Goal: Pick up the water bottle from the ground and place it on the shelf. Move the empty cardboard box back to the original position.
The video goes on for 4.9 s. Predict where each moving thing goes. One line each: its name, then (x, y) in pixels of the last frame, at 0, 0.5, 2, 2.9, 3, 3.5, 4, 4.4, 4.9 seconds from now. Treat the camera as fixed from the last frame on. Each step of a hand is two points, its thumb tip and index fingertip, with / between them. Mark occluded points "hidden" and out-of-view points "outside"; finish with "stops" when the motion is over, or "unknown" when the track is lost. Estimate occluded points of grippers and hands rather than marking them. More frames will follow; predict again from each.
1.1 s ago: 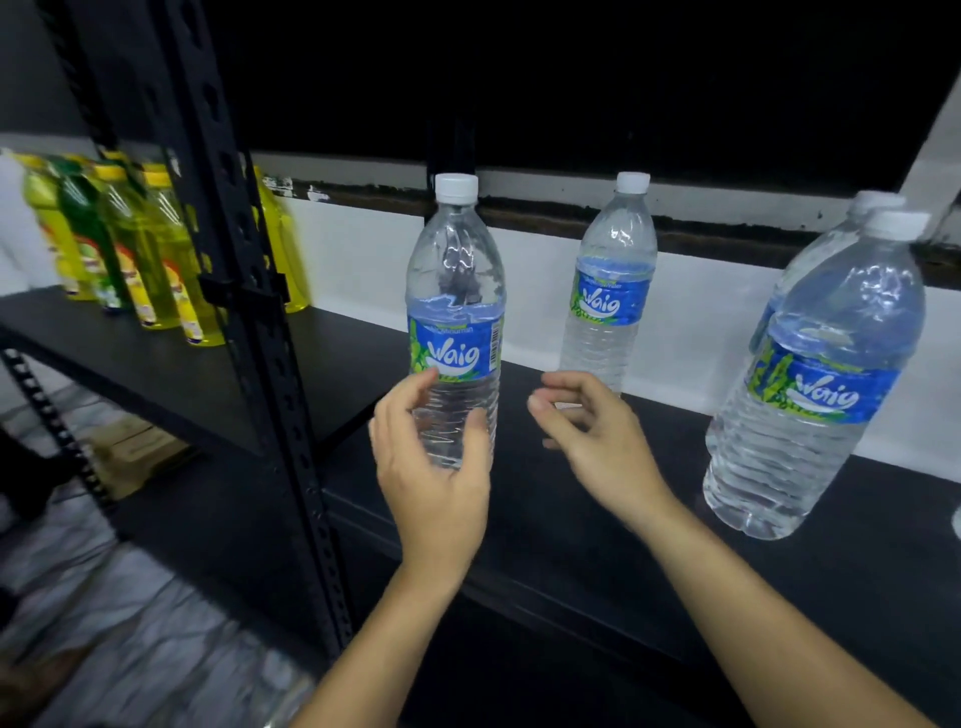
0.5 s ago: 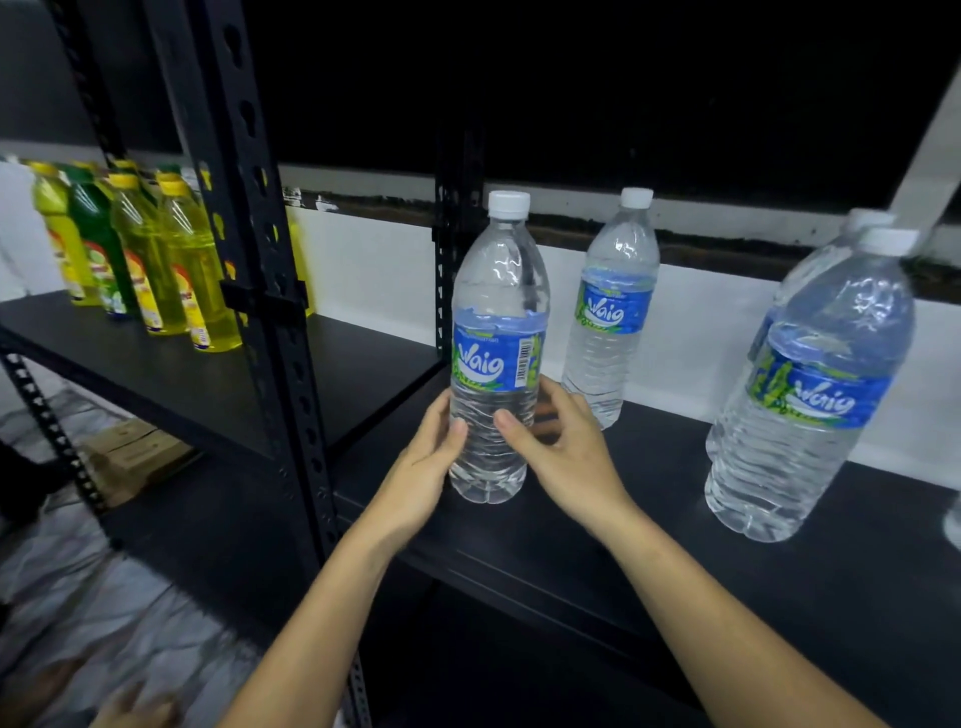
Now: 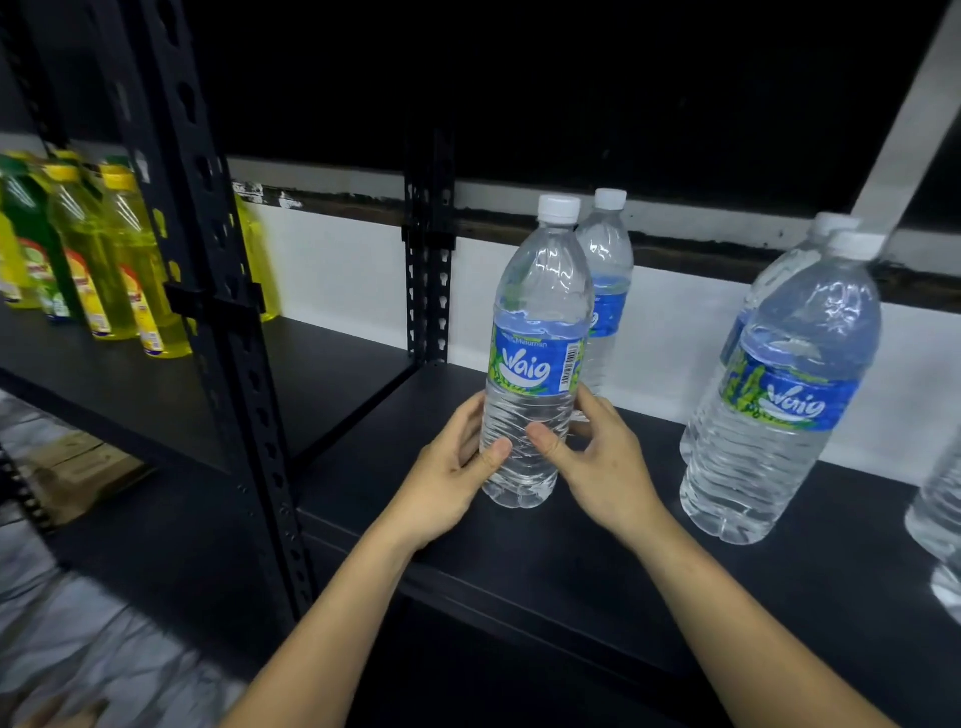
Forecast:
clear water bottle with blue label: (536, 357) (560, 346) (561, 324) (561, 324) (561, 324) (561, 324) (561, 324) hidden hidden
left hand: (508, 446)/(493, 394) (531, 426)/(533, 378) (556, 540)/(526, 491) unknown
right hand: (529, 429)/(539, 379) (552, 411)/(566, 368) (628, 516)/(654, 462) unknown

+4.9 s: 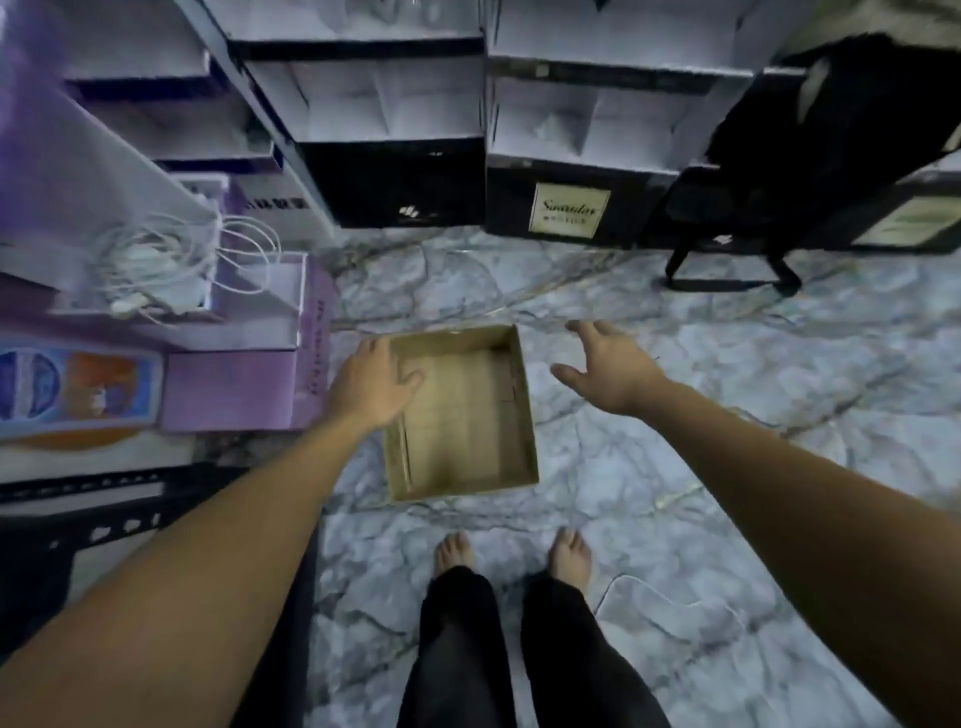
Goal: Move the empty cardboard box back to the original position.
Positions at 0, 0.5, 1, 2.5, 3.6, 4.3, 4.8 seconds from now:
empty open cardboard box: (459, 413) (459, 413) (464, 406) hidden (649, 175) (580, 265) (585, 275)
left hand: (422, 370)/(391, 351) (399, 440)/(377, 430) (388, 448)/(387, 428) outside (496, 212)/(494, 195) (503, 298)/(495, 279) (515, 312)/(510, 287)
right hand: (554, 364)/(575, 320) (525, 419)/(542, 391) (550, 422)/(546, 402) unknown

